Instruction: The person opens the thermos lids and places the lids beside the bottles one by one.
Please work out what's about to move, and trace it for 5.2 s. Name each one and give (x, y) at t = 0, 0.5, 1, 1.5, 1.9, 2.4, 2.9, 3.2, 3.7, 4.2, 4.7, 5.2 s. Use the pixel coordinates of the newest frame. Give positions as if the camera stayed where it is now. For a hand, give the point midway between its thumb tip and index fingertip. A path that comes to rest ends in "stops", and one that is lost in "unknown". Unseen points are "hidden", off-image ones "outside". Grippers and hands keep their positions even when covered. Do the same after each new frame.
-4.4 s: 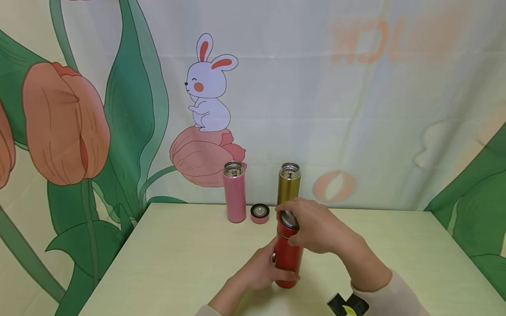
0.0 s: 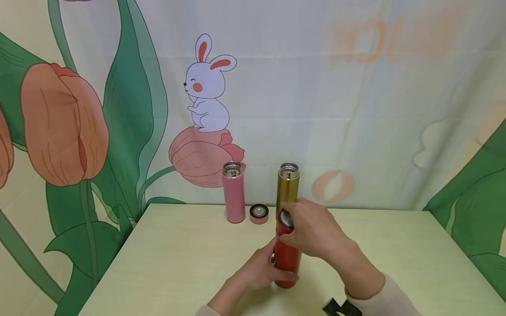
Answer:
right hand: (276, 222) (275, 216) (276, 217) (279, 218) (278, 219) (275, 221) (265, 213) (266, 215) (267, 214) (269, 215) stops

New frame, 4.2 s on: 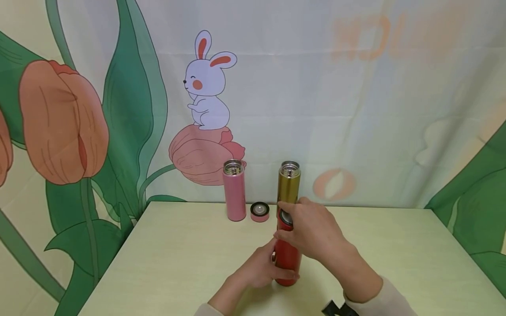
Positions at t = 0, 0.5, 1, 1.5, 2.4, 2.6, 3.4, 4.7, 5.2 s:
red thermos lid: (286, 219) (286, 221) (287, 221) (288, 218) (295, 209) (298, 209) (306, 207) (320, 214) (323, 216)
right hand: (270, 213) (269, 216) (270, 217) (268, 213) (274, 204) (276, 204) (285, 204) (300, 209) (304, 210)

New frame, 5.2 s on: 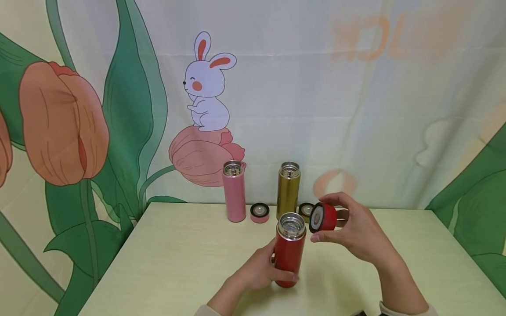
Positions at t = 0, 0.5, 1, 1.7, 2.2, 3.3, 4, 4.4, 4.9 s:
red thermos lid: (323, 218) (325, 222) (327, 225) (328, 233) (327, 239) (323, 249) stops
right hand: (303, 212) (305, 215) (307, 217) (308, 226) (307, 231) (306, 240) stops

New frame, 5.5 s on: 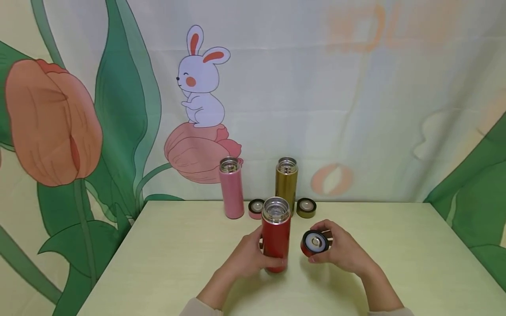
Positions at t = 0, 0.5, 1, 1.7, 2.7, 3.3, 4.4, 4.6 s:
red thermos bottle: (276, 239) (267, 232) (253, 224) (237, 217) (227, 212) stops
red thermos lid: (314, 243) (308, 241) (301, 236) (288, 234) (274, 234) (266, 232) (259, 233) (259, 232)
left hand: (274, 234) (266, 227) (253, 220) (239, 214) (230, 208) stops
right hand: (299, 235) (293, 231) (287, 225) (275, 225) (263, 225) (256, 223) (250, 223) (250, 223)

